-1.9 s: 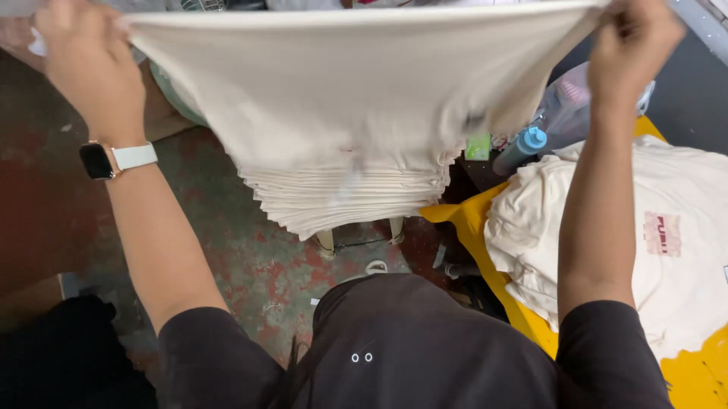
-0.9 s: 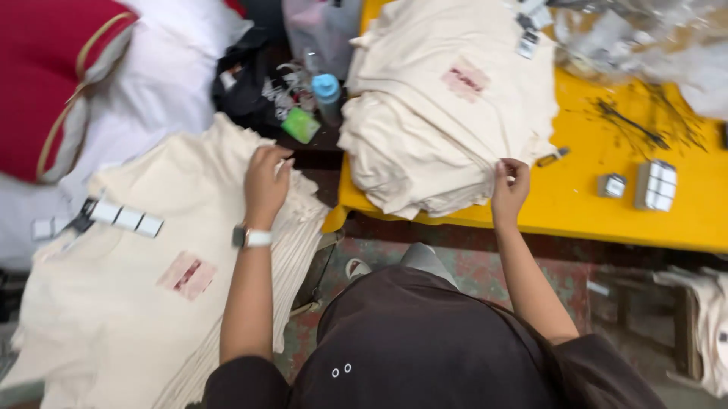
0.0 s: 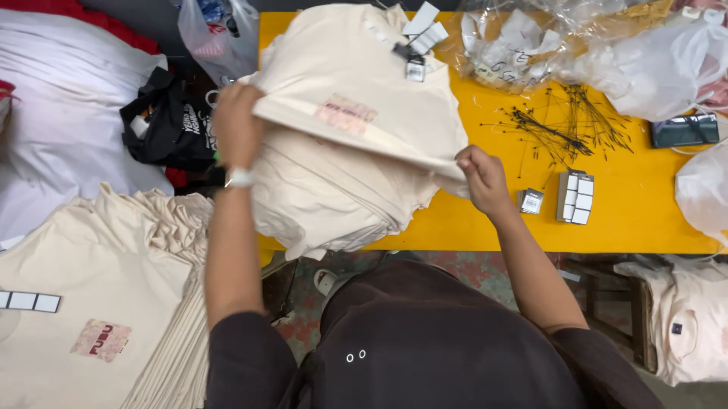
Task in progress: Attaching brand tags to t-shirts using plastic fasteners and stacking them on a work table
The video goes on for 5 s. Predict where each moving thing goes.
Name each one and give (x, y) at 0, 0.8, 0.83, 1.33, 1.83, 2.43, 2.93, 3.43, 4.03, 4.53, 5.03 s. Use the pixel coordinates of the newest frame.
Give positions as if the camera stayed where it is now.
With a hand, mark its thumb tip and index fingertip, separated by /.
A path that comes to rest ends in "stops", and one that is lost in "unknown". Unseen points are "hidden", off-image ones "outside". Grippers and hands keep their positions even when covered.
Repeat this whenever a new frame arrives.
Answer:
cream FUBU t-shirt: (355, 102) (345, 183) (344, 183) (362, 184) (343, 182) (348, 170) (311, 121) (315, 84) (356, 188) (352, 191) (307, 183)
left hand: (260, 110)/(265, 104) (241, 229)/(246, 230) (247, 228)/(244, 231) (392, 122)/(380, 108) (271, 191)/(270, 183) (229, 223)/(227, 229) (71, 243)/(69, 254) (100, 228)/(42, 251) (259, 277)/(257, 278) (249, 278)/(247, 280) (106, 357)/(94, 353)
right hand: (461, 156)/(456, 166) (430, 233)/(437, 238) (428, 236)/(435, 240) (448, 227)/(453, 226) (443, 234)/(440, 235) (523, 126)/(527, 132) unknown

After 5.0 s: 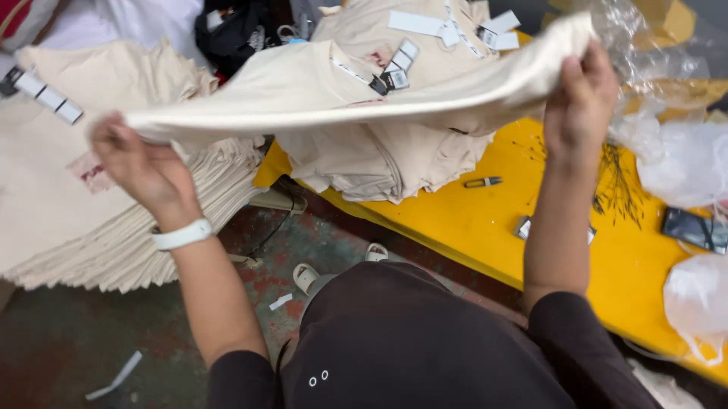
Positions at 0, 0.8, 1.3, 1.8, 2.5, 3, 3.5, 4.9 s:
cream FUBU t-shirt: (347, 105) (197, 196) (135, 253) outside (71, 133) stops
cream FUBU t-shirt: (392, 51) (392, 51) (392, 51) (392, 51) (392, 51) (392, 51) (392, 51) (388, 76)
left hand: (116, 130)/(107, 122) (133, 360)/(139, 352) outside outside (105, 92)/(104, 86) (347, 63)/(344, 53) (350, 59)/(349, 48) (291, 28)/(277, 29)
right hand: (566, 62)/(573, 38) (334, 145)/(323, 141) (243, 97)/(220, 101) outside (331, 143)/(331, 138) (439, 56)/(451, 33) (448, 62)/(455, 36) (415, 183)/(419, 192)

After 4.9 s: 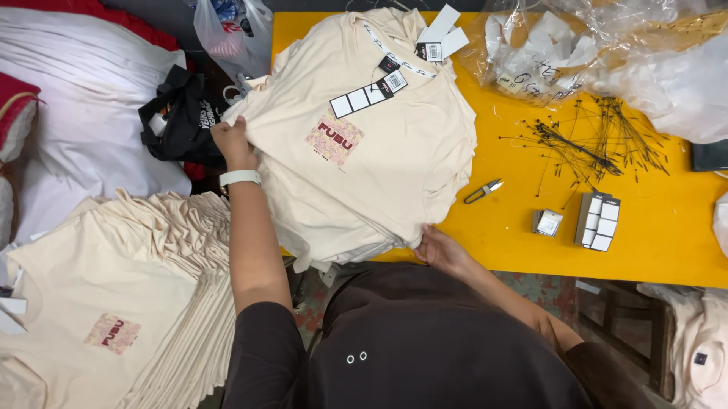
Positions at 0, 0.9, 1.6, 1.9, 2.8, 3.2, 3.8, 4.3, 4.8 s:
cream FUBU t-shirt: (353, 136) (360, 158) (242, 377) (171, 358) outside outside (87, 306) hidden hidden
left hand: (238, 116)/(226, 123) (240, 181)/(236, 185) outside outside outside outside unknown
right hand: (422, 225)/(429, 231) (440, 217)/(447, 216) (430, 138)/(454, 152) (384, 92)/(393, 77) (249, 247)/(248, 251) (96, 222)/(62, 225) (305, 286)/(302, 267) (622, 282)/(622, 278) (688, 238)/(719, 248)

